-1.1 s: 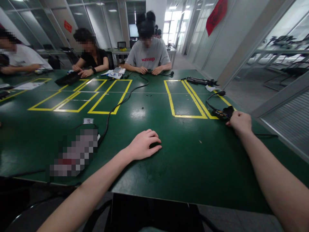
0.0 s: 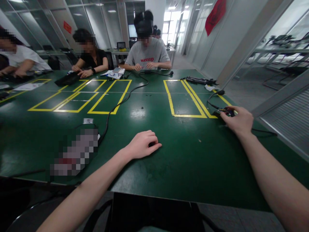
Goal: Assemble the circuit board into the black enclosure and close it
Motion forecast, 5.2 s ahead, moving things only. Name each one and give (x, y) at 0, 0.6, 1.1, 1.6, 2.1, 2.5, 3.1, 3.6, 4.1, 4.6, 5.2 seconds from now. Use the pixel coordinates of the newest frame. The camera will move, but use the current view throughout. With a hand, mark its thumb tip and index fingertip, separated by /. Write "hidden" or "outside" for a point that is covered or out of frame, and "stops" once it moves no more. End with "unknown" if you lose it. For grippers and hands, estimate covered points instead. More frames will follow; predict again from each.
green circuit board with power cord: (226, 112) (194, 131) (161, 150) (162, 147) (160, 146) (161, 145) (162, 143) (159, 138) (159, 137) (159, 135) (159, 142)
black enclosure base: (218, 115) (195, 134) (160, 162) stops
black enclosure lid: hidden hidden (155, 136) (157, 134) (158, 132) (158, 132) (158, 128) stops
left hand: (161, 145)/(155, 148) (162, 140)/(149, 150) (159, 140)/(146, 148) (163, 163)/(156, 146) (161, 159)/(162, 139) (160, 156)/(159, 135) (159, 152)/(160, 139) (151, 138)/(153, 137) (152, 138)/(154, 138) (151, 135)/(152, 134) (151, 142)/(153, 142)

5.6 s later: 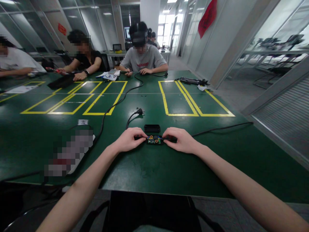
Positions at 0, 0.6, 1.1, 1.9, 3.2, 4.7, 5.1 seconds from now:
black enclosure lid: (152, 128) (152, 128) (154, 131) (153, 130) (154, 131) (154, 138) (155, 138)
left hand: (145, 139)/(146, 140) (143, 137)/(148, 136) (145, 132)/(146, 133) (146, 131)/(145, 128) (146, 132)/(145, 129) (148, 135)/(147, 137) (151, 135)/(150, 137)
right hand: (165, 140)/(163, 141) (164, 137)/(161, 139) (162, 133)/(160, 129) (161, 133)/(159, 126) (162, 133)/(163, 131) (161, 138)/(160, 138) (157, 144)/(157, 138)

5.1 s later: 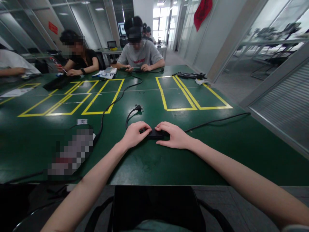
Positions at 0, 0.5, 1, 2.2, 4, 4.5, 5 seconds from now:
black enclosure base: (154, 138) (156, 138) (156, 136) (156, 133) (217, 103) (213, 108) (212, 111)
black enclosure lid: (154, 133) (156, 134) (156, 132) (156, 128) (218, 100) (214, 105) (218, 103)
left hand: (150, 131)/(150, 133) (154, 138)/(155, 132) (155, 137)/(154, 132) (156, 136)/(156, 122) (156, 137)/(156, 136) (156, 137)/(154, 137) (155, 135)/(149, 137)
right hand: (157, 140)/(157, 134) (155, 140)/(156, 135) (157, 139)/(159, 133) (159, 127)/(158, 129) (212, 103)/(221, 102) (212, 107)/(216, 105) (218, 106)/(222, 103)

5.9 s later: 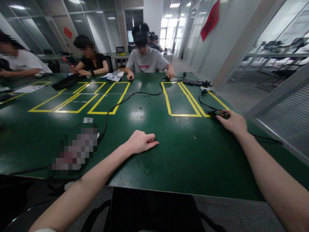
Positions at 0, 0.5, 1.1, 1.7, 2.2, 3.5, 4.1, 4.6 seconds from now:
green circuit board with power cord: (221, 114) (174, 129) (160, 145) (158, 141) (157, 141) (157, 146) (157, 141) (157, 142)
black enclosure base: (213, 115) (168, 133) (152, 147) (159, 151) (159, 151) (159, 151) (158, 144) (158, 145)
black enclosure lid: (189, 120) (167, 125) (161, 127) (155, 130) stops
left hand: (158, 142)/(148, 144) (159, 146)/(147, 143) (160, 153)/(154, 142) (158, 156)/(157, 136) (150, 139)/(153, 135) (151, 145)/(149, 144) (153, 147)/(151, 139) (149, 140)/(146, 143)
right hand: (216, 116)/(219, 113) (170, 134)/(168, 126) (160, 151)/(153, 142) (157, 146)/(153, 137) (161, 146)/(156, 136) (167, 146)/(169, 147) (163, 146)/(166, 144) (167, 142)/(166, 143)

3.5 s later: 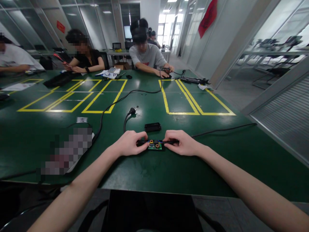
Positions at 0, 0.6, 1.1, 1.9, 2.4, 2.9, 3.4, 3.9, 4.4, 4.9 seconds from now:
green circuit board with power cord: (154, 145) (154, 140) (154, 141) (153, 138) (153, 138) hidden hidden hidden hidden hidden
black enclosure base: (156, 150) (155, 144) (155, 144) (154, 142) (154, 142) (153, 142) (155, 141) (157, 142) (159, 145) (161, 147)
black enclosure lid: (153, 127) (153, 127) (153, 127) (152, 127) (154, 132) (153, 137) (155, 138) (157, 138) (159, 143) (160, 145)
left hand: (148, 144)/(146, 143) (150, 147)/(148, 138) (146, 140)/(143, 142) (145, 129)/(145, 125) (145, 132)/(149, 126) (149, 145)/(149, 135) (149, 142)/(148, 136) (152, 142)/(154, 135) (157, 147)/(155, 141) (160, 149)/(155, 143)
right hand: (165, 145)/(167, 146) (160, 145)/(163, 143) (164, 141)/(163, 142) (160, 130)/(156, 122) (161, 131)/(156, 127) (160, 139)/(155, 133) (159, 144)/(152, 135) (157, 143)/(155, 136) (158, 148)/(158, 140) (160, 150)/(160, 143)

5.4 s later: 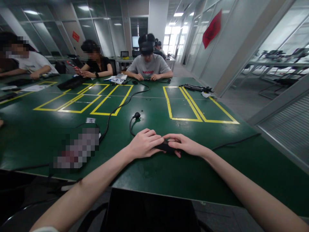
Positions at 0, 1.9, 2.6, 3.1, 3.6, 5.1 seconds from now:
black enclosure base: (167, 149) (214, 119) (214, 122) (211, 120) (211, 120) hidden
black enclosure lid: (167, 146) (215, 117) (220, 117) hidden hidden hidden
left hand: (163, 150)/(163, 143) (159, 146)/(159, 145) (159, 146)/(159, 146) stops
right hand: (166, 144)/(161, 145) (208, 118)/(213, 115) (223, 115)/(222, 115) (208, 118)/(212, 117) (208, 118)/(211, 119) unknown

